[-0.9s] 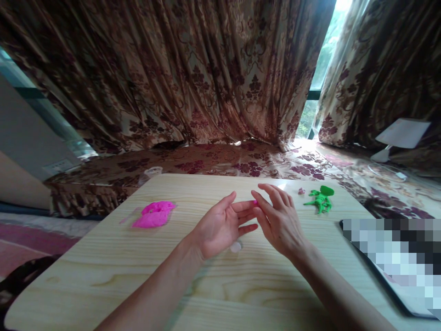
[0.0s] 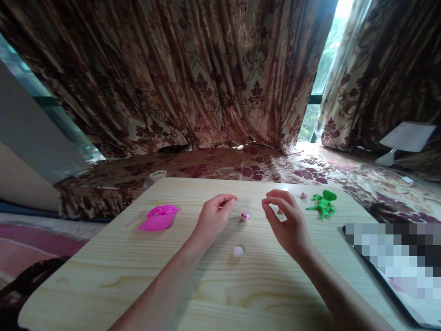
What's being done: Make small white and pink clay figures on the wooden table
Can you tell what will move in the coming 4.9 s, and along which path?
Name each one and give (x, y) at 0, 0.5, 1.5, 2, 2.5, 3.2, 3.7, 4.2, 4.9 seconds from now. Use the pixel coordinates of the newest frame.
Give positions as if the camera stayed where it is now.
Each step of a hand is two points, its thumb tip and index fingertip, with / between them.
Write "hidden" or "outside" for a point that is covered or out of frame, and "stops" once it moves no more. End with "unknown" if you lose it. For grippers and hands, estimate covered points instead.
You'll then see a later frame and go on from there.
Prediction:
white and pink clay figure: (245, 217) (244, 212) (253, 202) (254, 203) (254, 204) (253, 201) (251, 202) (235, 211) (237, 215)
tiny pink clay dot: hidden hidden (266, 198) (261, 201) (258, 200) (253, 196) hidden hidden hidden
left hand: (239, 205)/(241, 202) (247, 216)/(250, 199) (257, 209)/(253, 194) (258, 209)/(256, 196) (258, 209)/(258, 197) (253, 204)/(256, 196) (254, 206)/(248, 191) (238, 215)/(242, 211) (162, 197)/(164, 194)
right hand: (268, 207)/(262, 204) (277, 196)/(272, 197) (267, 201)/(267, 196) (267, 204)/(265, 203) (266, 205)/(263, 204) (269, 209)/(258, 195) (273, 205)/(264, 191) (266, 215)/(255, 207) (262, 221)/(251, 214)

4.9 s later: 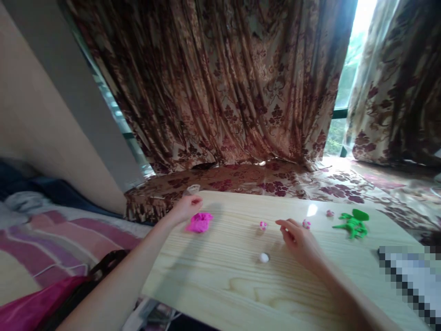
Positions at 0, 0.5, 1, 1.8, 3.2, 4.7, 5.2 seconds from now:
bag of bright pink clay: (200, 222) (198, 221) (260, 232) (257, 234) (208, 220) (207, 216) (207, 216)
white and pink clay figure: (263, 225) (263, 225) (263, 225) (263, 225) (263, 225) (261, 224) (273, 217)
small pinch of pink clay: hidden hidden hidden hidden (281, 218) (276, 233) (277, 231)
left hand: (204, 204)/(204, 203) (208, 217)/(208, 213) (267, 227)/(268, 219) (268, 227)/(270, 227) (226, 203)/(225, 198) (263, 225)/(268, 216) (271, 222)/(279, 205)
right hand: (284, 230)/(274, 224) (281, 228)/(273, 224) (274, 228)/(269, 216) (277, 226)/(272, 227) (281, 220)/(281, 218) (282, 235)/(276, 234) (285, 217)/(280, 216)

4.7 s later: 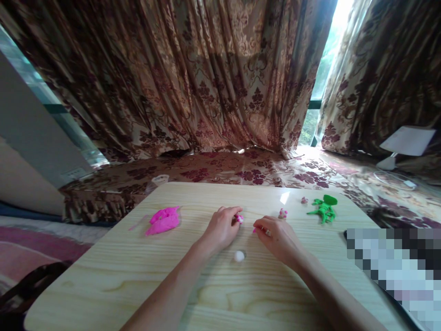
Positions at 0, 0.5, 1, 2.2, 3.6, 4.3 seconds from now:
white and pink clay figure: (239, 219) (253, 211) (257, 214) (255, 209) stops
left hand: (241, 221)/(246, 210) (250, 219)/(259, 199) (252, 221)/(267, 203) (258, 215)/(256, 202) (259, 217)/(257, 203) (256, 213)/(254, 201)
right hand: (261, 230)/(254, 230) (266, 212)/(260, 211) (263, 213)/(261, 215) (266, 214)/(263, 214) (265, 215)/(260, 213) (269, 214)/(265, 204)

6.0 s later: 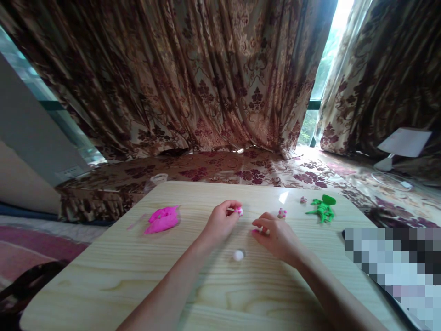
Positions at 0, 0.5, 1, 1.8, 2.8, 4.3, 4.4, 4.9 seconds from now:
white and pink clay figure: (239, 211) hidden hidden hidden (243, 224) stops
small pinch of pink clay: (256, 231) (256, 215) (256, 217) (253, 216) (259, 195) hidden hidden (261, 219)
left hand: (242, 213)/(243, 208) (253, 216)/(259, 214) (253, 214)/(257, 222) (254, 216)/(256, 224) (230, 197)/(231, 200) (262, 224)/(267, 220) (264, 225)/(269, 222) (261, 220)/(264, 228)
right hand: (257, 230)/(253, 228) (260, 220)/(257, 221) (259, 220)/(253, 217) (259, 220)/(253, 220) (294, 194)/(293, 191) (267, 209)/(266, 206) (266, 210)/(266, 209) (265, 211)/(262, 212)

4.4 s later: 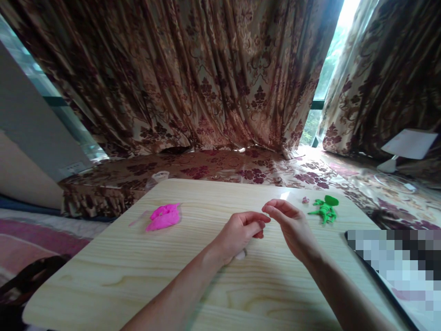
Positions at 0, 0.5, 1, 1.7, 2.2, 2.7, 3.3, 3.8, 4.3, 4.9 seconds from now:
small pinch of pink clay: hidden (263, 217) (262, 218) (256, 219) (257, 216) hidden hidden (255, 213) (247, 209) (245, 211)
left hand: (266, 224)/(272, 221) (264, 219)/(266, 227) (259, 216)/(266, 225) (255, 212)/(265, 218) (256, 211)/(262, 222) (255, 212)/(259, 224) (258, 214)/(262, 223) (254, 211)/(260, 218) (247, 212)/(250, 206) (244, 217)/(244, 203)
right hand: (268, 208)/(269, 207) (268, 210)/(265, 211) (267, 208)/(261, 208) (267, 208)/(260, 210) (262, 215)/(255, 216) (262, 218)/(253, 214) (264, 215)/(258, 213) (264, 215)/(259, 213) (266, 227)/(257, 228) (269, 226)/(262, 226)

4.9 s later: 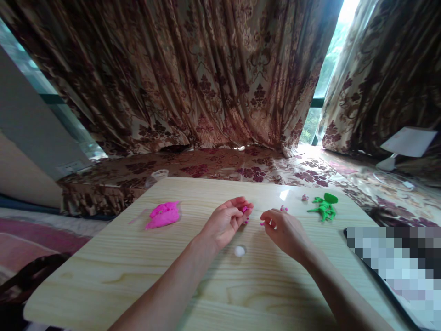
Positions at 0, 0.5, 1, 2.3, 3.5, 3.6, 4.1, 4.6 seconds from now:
small pinch of pink clay: (245, 209) (249, 213) (255, 220) (253, 206) (255, 212) (257, 214) hidden hidden
left hand: (244, 215)/(244, 201) (247, 212)/(247, 203) (253, 217)/(252, 208) (253, 208)/(254, 207) (255, 210)/(259, 213) (256, 211)/(261, 219) stops
right hand: (268, 224)/(262, 223) (266, 216)/(255, 210) (263, 216)/(256, 215) (265, 208)/(260, 206) (262, 215)/(256, 214) (262, 215)/(256, 214) (262, 218)/(257, 218) (262, 216)/(258, 218)

